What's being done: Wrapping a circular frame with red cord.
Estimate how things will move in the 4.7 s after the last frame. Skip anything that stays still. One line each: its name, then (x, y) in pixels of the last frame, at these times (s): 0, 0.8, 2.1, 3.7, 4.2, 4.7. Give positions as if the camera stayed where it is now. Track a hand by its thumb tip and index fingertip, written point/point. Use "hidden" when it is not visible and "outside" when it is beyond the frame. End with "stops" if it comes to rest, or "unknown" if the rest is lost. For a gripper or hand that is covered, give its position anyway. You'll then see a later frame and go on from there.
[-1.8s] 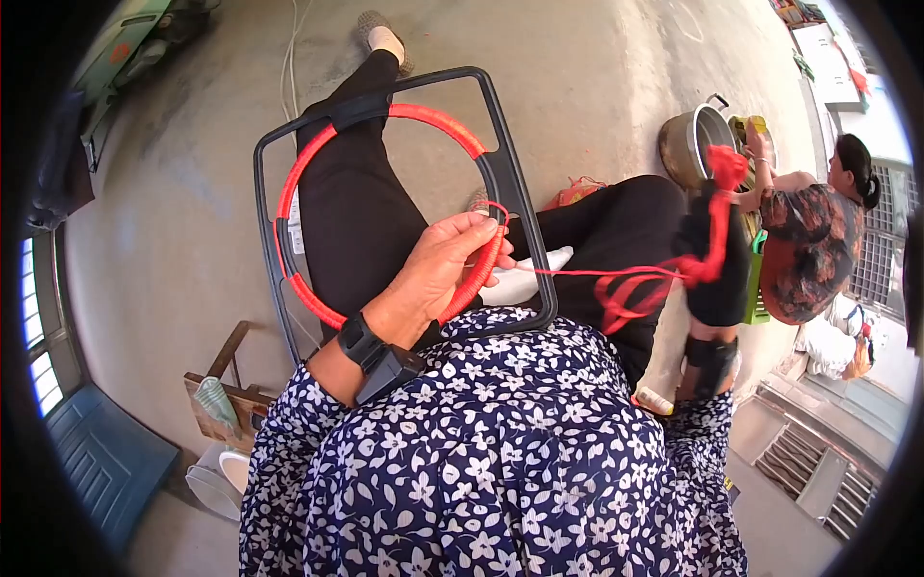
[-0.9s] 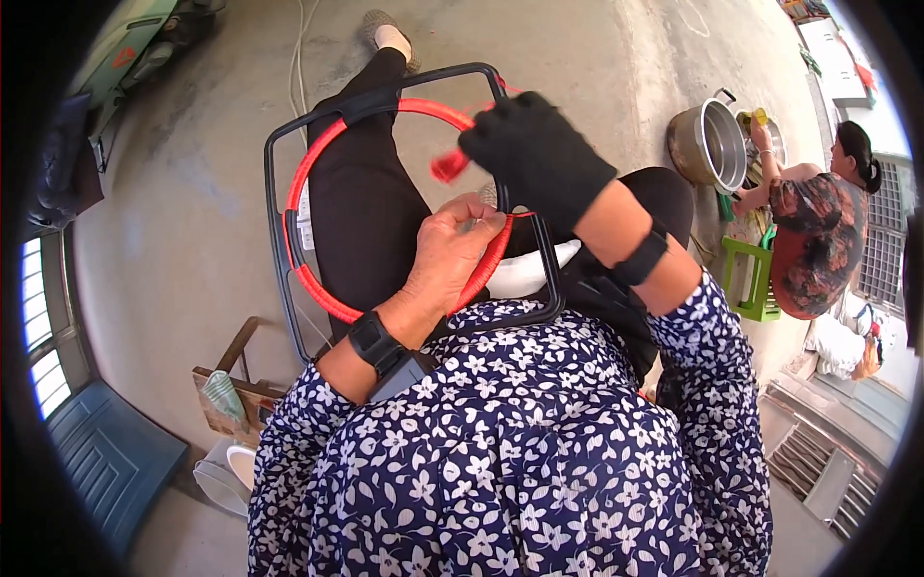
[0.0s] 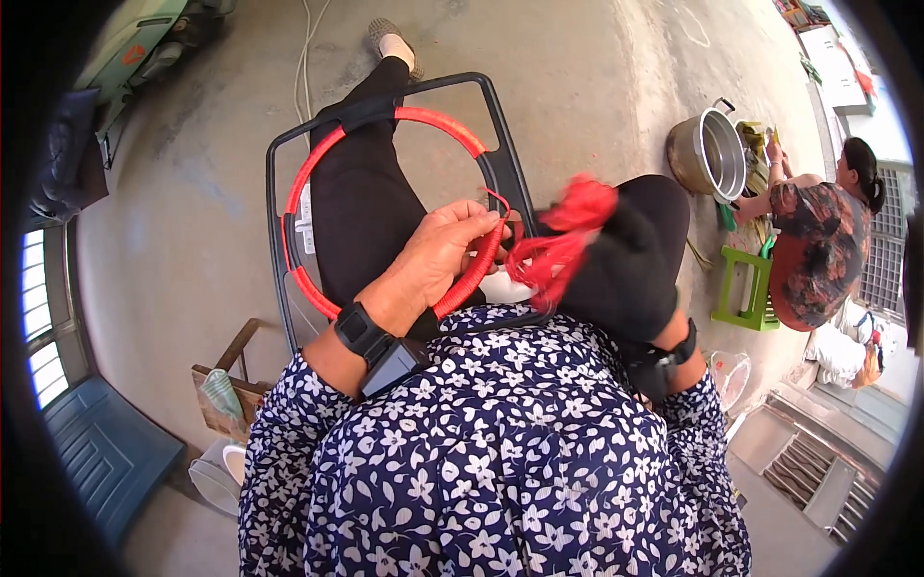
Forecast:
bundle of red cord: (563, 238) (576, 90) (728, 234) (512, 228) (632, 218) (682, 233)
right hand: (577, 251)/(571, 221) (613, 132)/(602, 102) (732, 245)/(719, 219) (539, 263)/(524, 226) (642, 226)/(630, 190) (672, 246)/(676, 221)

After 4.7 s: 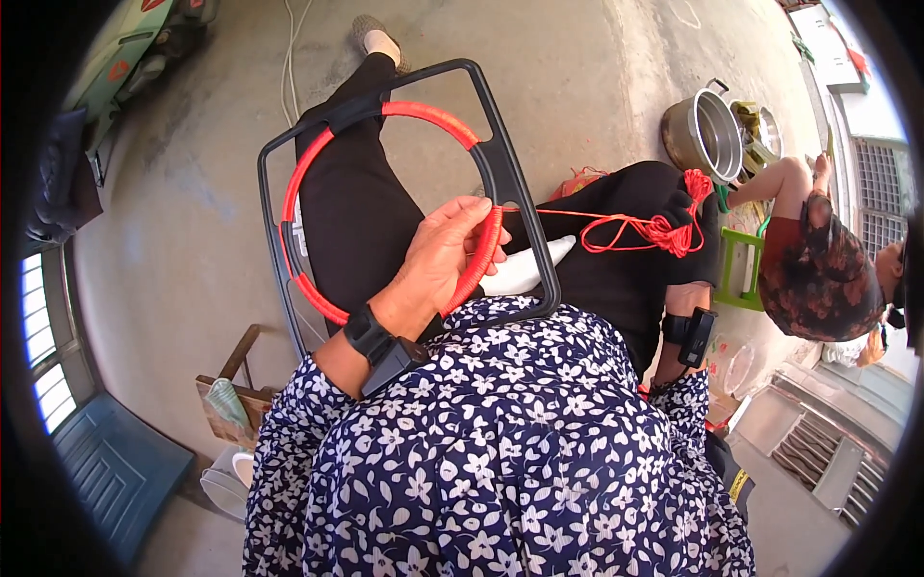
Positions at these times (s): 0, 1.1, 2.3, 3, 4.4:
black frame with red-wrapped ring: (396, 213) (383, 179) (374, 179) (365, 187) (371, 186)
bundle of red cord: (681, 219) (690, 228) (506, 255) (477, 162) (562, 221)
left hand: (482, 200)/(491, 212) (437, 187)/(448, 195) (466, 186)/(477, 200) (443, 169)/(477, 199) (472, 197)/(484, 214)
right hand: (672, 233)/(676, 207) (719, 215)/(706, 193) (490, 231)/(480, 217) (521, 176)/(513, 115) (553, 200)/(535, 201)

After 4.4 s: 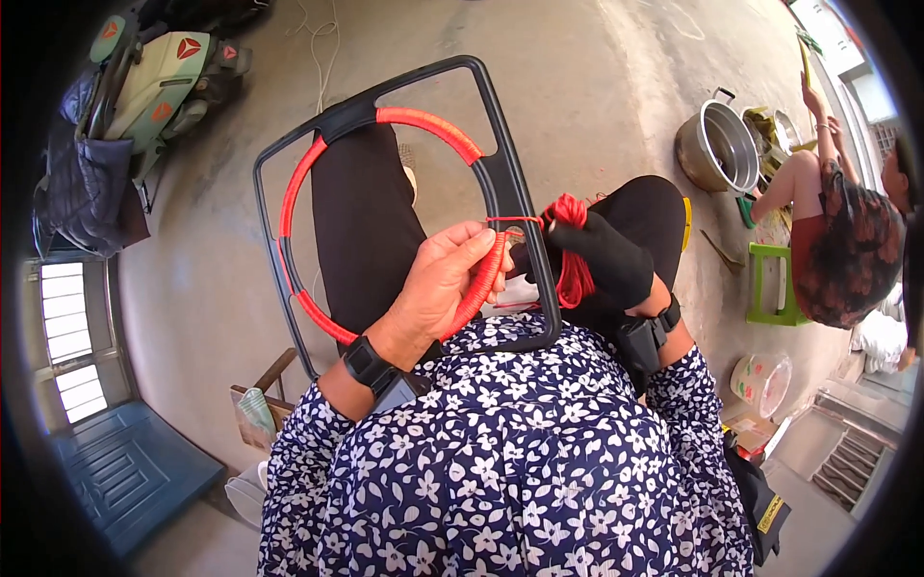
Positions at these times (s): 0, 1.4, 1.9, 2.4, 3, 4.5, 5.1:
bundle of red cord: (572, 248) (587, 235) (614, 228) (627, 239) (628, 237) (579, 235) (467, 184)
left hand: (486, 230)/(497, 245) (483, 219)/(510, 241) (532, 243)/(517, 271) (518, 226)/(512, 274) (503, 218)/(515, 244) (524, 222)/(521, 250) (465, 186)/(532, 235)
right hand: (561, 228)/(546, 231) (577, 202)/(574, 224) (604, 193)/(604, 214) (613, 212)/(626, 226) (622, 205)/(626, 215) (565, 226)/(553, 232) (509, 197)/(464, 143)

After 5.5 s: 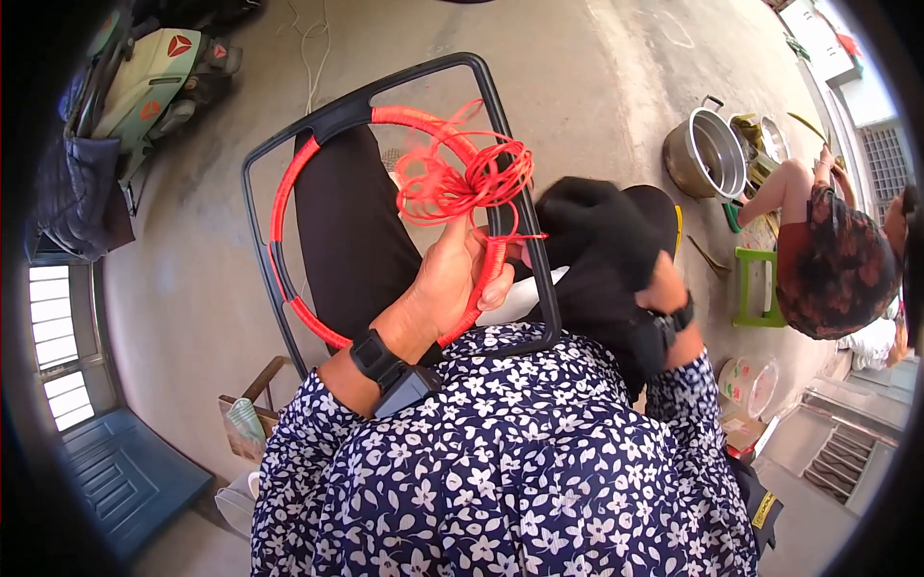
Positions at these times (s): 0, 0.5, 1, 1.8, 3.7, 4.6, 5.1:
bundle of red cord: (465, 182) (558, 189) (746, 302) (620, 276) (577, 235) (628, 234) (512, 280)
left hand: (459, 195)/(523, 246) (491, 219)/(522, 248) (516, 235)/(523, 248) (518, 232)/(525, 251) (488, 227)/(484, 233) (495, 216)/(496, 236) (469, 219)/(483, 225)
right hand: (552, 224)/(541, 195) (592, 201)/(580, 195) (781, 273)/(763, 239) (589, 290)/(586, 268) (554, 243)/(548, 230) (628, 196)/(622, 209) (527, 300)/(518, 267)

